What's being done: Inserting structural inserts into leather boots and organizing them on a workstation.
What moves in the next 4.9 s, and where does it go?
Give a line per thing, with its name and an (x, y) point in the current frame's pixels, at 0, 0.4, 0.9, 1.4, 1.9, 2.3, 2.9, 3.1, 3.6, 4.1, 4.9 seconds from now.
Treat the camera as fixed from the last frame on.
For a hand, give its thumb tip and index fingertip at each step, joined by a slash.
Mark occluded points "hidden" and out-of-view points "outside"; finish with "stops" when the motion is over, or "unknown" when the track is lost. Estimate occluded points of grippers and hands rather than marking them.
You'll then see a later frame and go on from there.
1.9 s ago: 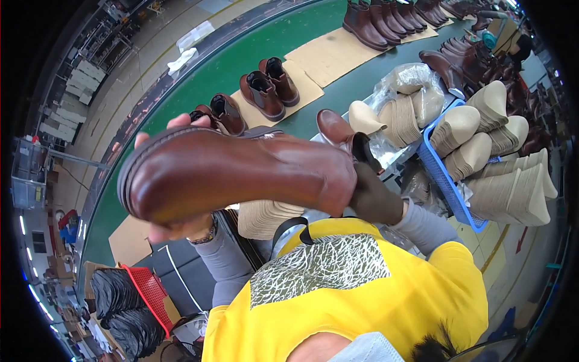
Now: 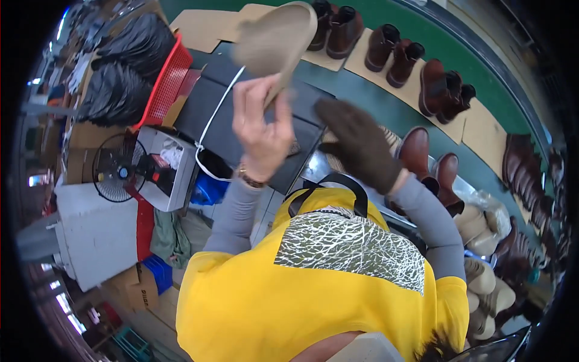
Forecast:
beige molded shoe insert: (276, 43) (255, 117) (250, 98) (241, 91) hidden hidden hidden hidden hidden hidden hidden
black wrapping paper sheet: (288, 127) (288, 127) (272, 120) (252, 115) (319, 83) (353, 136) (358, 89) (350, 77) (358, 94) (425, 129) (451, 229)
small gray sponge block: hidden (284, 162) (271, 151) (280, 148) (280, 148) (280, 148) (280, 148) (280, 148) (280, 148) hidden hidden
left hand: (283, 91)/(280, 76) (258, 154)/(258, 135) (248, 113)/(243, 114) (248, 122)/(250, 108) (303, 98)/(311, 82) (379, 107)/(378, 65) (398, 143)/(370, 46) (346, 54)/(336, 22) (382, 109)/(374, 58) (462, 134)/(474, 94) (428, 213)/(439, 209)
right hand: (325, 147)/(316, 112) (299, 163)/(280, 156) (281, 158)/(268, 146) (259, 122)/(256, 113) (322, 105)/(348, 64) (361, 123)/(370, 108) (362, 139)/(375, 94) (343, 168)/(351, 133) (403, 135)/(403, 115) (452, 154)/(444, 134) (464, 249)/(473, 240)

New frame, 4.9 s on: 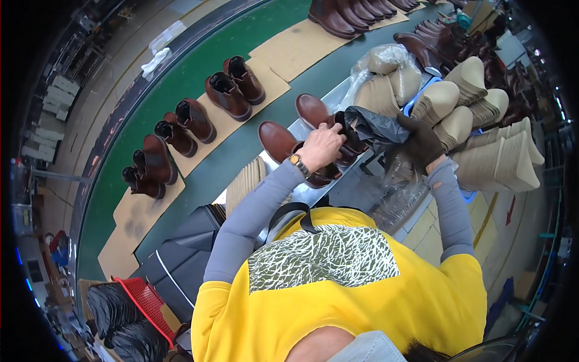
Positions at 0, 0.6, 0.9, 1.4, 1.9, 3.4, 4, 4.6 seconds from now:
brown leather ankle boot: (327, 122) (329, 121) (328, 120) (335, 120) (290, 157) (222, 173) (345, 90) (322, 122)
black wrapping paper sheet: (376, 127) (361, 125) hidden hidden hidden hidden hidden hidden
left hand: (343, 154)/(346, 139) (350, 154)/(354, 143) (349, 168)/(350, 152) (345, 157)/(350, 131) (239, 262)/(178, 80) (162, 259)/(114, 118) (287, 139)/(270, 117) (300, 151)/(295, 128)
right hand: (400, 123)/(395, 109) (364, 116)/(365, 103) (347, 127)/(348, 123) (343, 138)/(343, 127) (323, 173)/(313, 147) (265, 139)/(250, 109) (351, 117)/(356, 114) (340, 184)/(337, 154)

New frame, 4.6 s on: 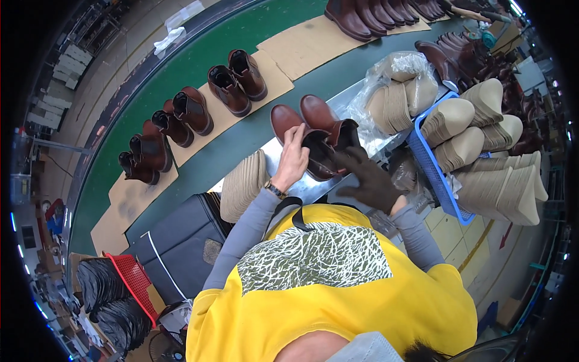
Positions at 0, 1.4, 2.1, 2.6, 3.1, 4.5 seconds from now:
brown leather ankle boot: (303, 143) (310, 28) stops
brown leather ankle boot: (329, 123) (323, 16) (326, 22) stops
brown leather ankle boot: (229, 91) (229, 91) (244, 72) (264, 51) stops
brown leather ankle boot: (248, 74) (248, 74) (258, 54) (282, 38) stops
brown leather ankle boot: (173, 124) (173, 124) (173, 124) (173, 124) (173, 129) (218, 80)
brown leather ankle boot: (194, 110) (194, 110) (194, 110) (194, 110) (190, 113) (240, 73)
left hand: (303, 149)/(301, 125) (225, 82)/(217, 84) (243, 55)/(240, 57) (238, 44)/(235, 44) (174, 119)/(170, 123) (137, 148)/(135, 150)
right hand: (340, 190)/(341, 159) (325, 30)/(327, 27) (315, 142)/(314, 126) (316, 139)/(316, 125) (316, 138)/(315, 123) (319, 132)/(318, 117)

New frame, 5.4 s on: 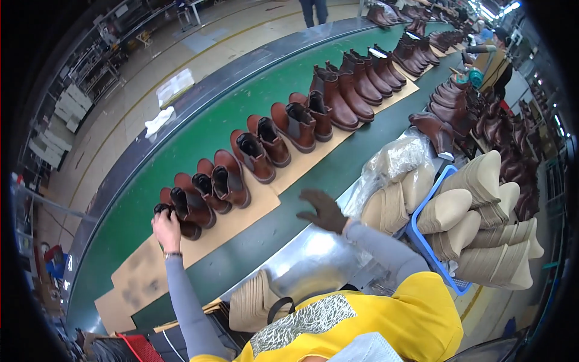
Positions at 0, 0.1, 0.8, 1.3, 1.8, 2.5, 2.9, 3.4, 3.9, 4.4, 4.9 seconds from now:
brown leather ankle boot: (334, 100) (334, 100) (335, 106) (353, 96) (344, 217) (333, 258) (333, 254) (332, 255) (332, 258) (340, 253) (340, 253)
brown leather ankle boot: (354, 92) (354, 92) (345, 88) (369, 83) (314, 201) (301, 264) (301, 261) (301, 261) (298, 265) stops
beige molded shoe insert: hidden hidden hidden hidden hidden hidden hidden hidden hidden (513, 209) (510, 196)
left hand: (173, 214)/(168, 213) (172, 224)/(167, 222) (195, 290)/(188, 286) (182, 295)/(176, 291) (253, 266)/(249, 258) (305, 260)/(300, 258) (302, 255)/(306, 254) (302, 256)/(307, 255) (297, 268)/(298, 260) (293, 275)/(290, 263) (297, 271)/(293, 259)
right hand: (301, 214)/(303, 195) (307, 163)/(310, 148) (334, 86)/(341, 83) (346, 74)/(349, 71) (341, 211)/(334, 209) (331, 255)/(330, 255) (327, 246)/(325, 245) (329, 246)/(321, 245) (340, 252)/(337, 246) (433, 200)/(433, 188) (492, 187)/(489, 182)

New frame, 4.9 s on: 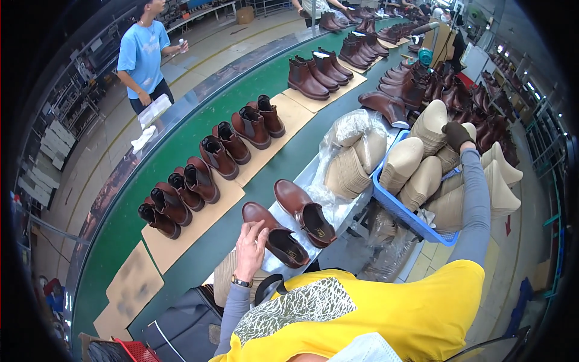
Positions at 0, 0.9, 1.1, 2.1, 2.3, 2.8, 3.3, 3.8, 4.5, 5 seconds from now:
beige molded shoe insert: (465, 134) (282, 205) (279, 208) (245, 217) (219, 232) (145, 346) (185, 342) (181, 343) (164, 342) hidden
beige molded shoe insert: hidden (460, 132) (464, 136) (443, 87) (315, 148) hidden hidden hidden hidden (313, 189)
black wrapping paper sheet: hidden hidden hidden (188, 337) (188, 337) (188, 337) (188, 337) (191, 341) (178, 348) (163, 300)
small gray sponge block: (216, 335) (216, 335) (216, 335) (216, 335) (216, 335) (216, 335) (223, 337) (225, 349) (218, 340) (218, 340)
left hand: (266, 230)/(263, 221) (262, 212)/(261, 200) (264, 215)/(263, 205) (244, 227)/(240, 215) (224, 242)/(216, 228) (168, 355)/(160, 349) (211, 348)/(199, 342) (200, 345)/(193, 344) (190, 348)/(181, 343) (176, 311)/(174, 305)
right hand: (447, 134)/(443, 131) (407, 123)/(405, 113) (471, 141)/(469, 135) (452, 112)/(450, 105) (348, 158)/(337, 154) (241, 260)/(225, 259) (232, 330)/(219, 338) (229, 338)/(218, 346) (193, 338)/(186, 337) (182, 302)/(169, 270)

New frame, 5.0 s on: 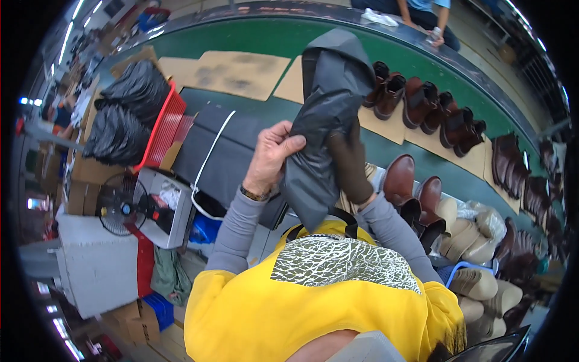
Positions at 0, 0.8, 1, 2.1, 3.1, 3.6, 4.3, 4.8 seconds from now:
brown leather ankle boot: (400, 188) (400, 188) (400, 188) (400, 188) (400, 188) (400, 188) (399, 200) (398, 202)
black wrapping paper sheet: (326, 122) (391, 163) (406, 140) (390, 138) (417, 148) (481, 232) (429, 248) (398, 263)
left hand: (304, 139)/(307, 134) (401, 146)/(412, 127) (406, 167)/(401, 97) (406, 168)/(388, 98) (401, 105)/(403, 96) (438, 226)/(451, 210) (417, 209)/(420, 206) (415, 248)/(417, 244)
right hand: (324, 143)/(340, 111) (359, 181)/(371, 140) (373, 169)/(384, 142) (382, 166)/(385, 147) (388, 175)/(434, 156) (454, 246)/(463, 240) (412, 263)/(418, 264) (385, 256)/(394, 247)

